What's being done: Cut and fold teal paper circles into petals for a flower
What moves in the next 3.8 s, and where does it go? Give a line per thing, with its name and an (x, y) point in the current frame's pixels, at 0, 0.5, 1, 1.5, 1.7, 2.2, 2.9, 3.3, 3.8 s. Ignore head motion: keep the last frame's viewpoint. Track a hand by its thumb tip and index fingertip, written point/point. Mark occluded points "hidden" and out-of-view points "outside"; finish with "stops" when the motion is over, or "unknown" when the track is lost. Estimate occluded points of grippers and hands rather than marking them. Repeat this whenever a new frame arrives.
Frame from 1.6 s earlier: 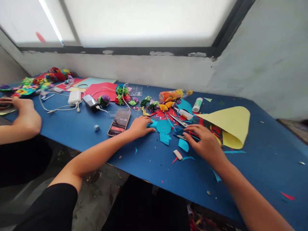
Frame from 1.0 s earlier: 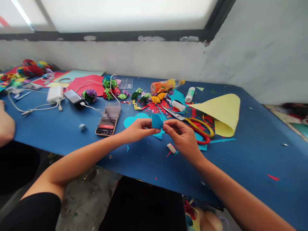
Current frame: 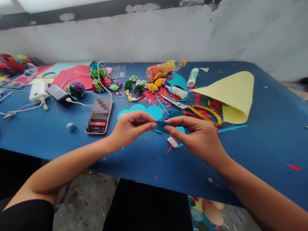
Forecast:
yellow-handled scissors: (191, 108) (191, 108) (191, 108) (191, 108) (191, 108) (191, 108) (188, 108) (189, 108) (191, 101)
teal paper circle: (162, 126) (162, 126) (160, 130) (158, 119) (161, 123) (163, 122) (152, 117) (148, 116) (148, 114)
left hand: (159, 125)/(154, 123) (159, 125)/(153, 123) (158, 134)/(158, 138) (158, 126)/(159, 120) (161, 131)/(161, 126) (158, 121)/(158, 128) (157, 123)/(152, 119) (156, 122)/(151, 120) (154, 119)/(148, 120)
right hand: (164, 126)/(164, 125) (165, 125)/(163, 123) (161, 133)/(156, 127) (169, 123)/(164, 109) (164, 128)/(164, 119) (164, 125)/(166, 122) (190, 117)/(197, 113) (190, 120)/(194, 115) (194, 113)/(200, 107)

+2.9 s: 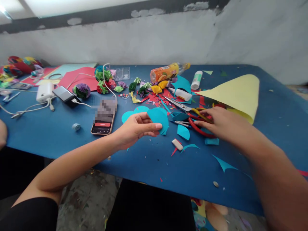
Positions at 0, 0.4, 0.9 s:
yellow-handled scissors: (193, 110) (194, 111) (196, 103)
right hand: (195, 120)/(202, 116) (195, 123)/(198, 117) (199, 116)/(205, 110)

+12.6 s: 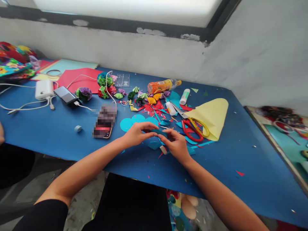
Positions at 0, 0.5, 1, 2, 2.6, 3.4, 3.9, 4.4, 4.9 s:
left hand: (158, 134)/(158, 130) (157, 133)/(156, 133) (159, 137)/(157, 133) (154, 134)/(158, 130) (158, 138)/(161, 132) (156, 124)/(153, 123) (157, 126)/(153, 124) (161, 137)/(160, 131) (160, 130)/(158, 128)
right hand: (158, 135)/(159, 134) (159, 134)/(158, 134) (161, 133)/(158, 134) (163, 133)/(158, 128) (170, 132)/(166, 132) (167, 133)/(163, 133) (169, 132)/(163, 129) (165, 132)/(166, 126) (164, 133)/(164, 123)

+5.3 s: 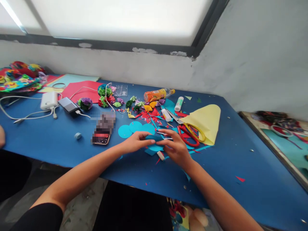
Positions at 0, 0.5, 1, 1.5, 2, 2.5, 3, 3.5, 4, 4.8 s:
left hand: (156, 142)/(156, 140) (155, 138)/(150, 136) (153, 140)/(155, 135) (151, 139)/(155, 136) (154, 144)/(158, 137) (152, 144)/(156, 137) (154, 137)/(154, 137) (158, 143)/(156, 140) (155, 140)/(155, 142) (150, 133)/(152, 133)
right hand: (163, 143)/(156, 144) (160, 141)/(158, 132) (158, 141)/(155, 138) (158, 142)/(155, 142) (155, 143)/(156, 140) (155, 143)/(155, 138) (154, 143)/(149, 140) (153, 143)/(152, 146) (156, 141)/(153, 142) (164, 135)/(161, 134)

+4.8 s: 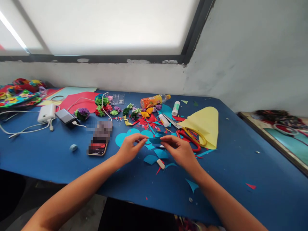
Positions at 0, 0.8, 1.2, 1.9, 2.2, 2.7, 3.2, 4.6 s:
teal paper circle: (156, 141) (156, 151) hidden hidden hidden hidden hidden hidden
teal paper piece: (147, 135) (149, 137) (155, 139) (153, 141) (153, 141) (150, 144) (153, 143) (152, 146)
left hand: (147, 140)/(149, 139) (145, 140)/(146, 135) (149, 143)/(152, 139) (152, 143)/(151, 139) (151, 143)/(150, 139) (153, 149)/(152, 147) (151, 146)/(155, 139) (147, 142)/(147, 145)
right hand: (161, 141)/(159, 140) (161, 146)/(155, 149) (157, 143)/(155, 142) (156, 143)/(157, 138) (155, 143)/(156, 138) (154, 146)/(154, 141) (161, 145)/(153, 139) (160, 145)/(156, 144)

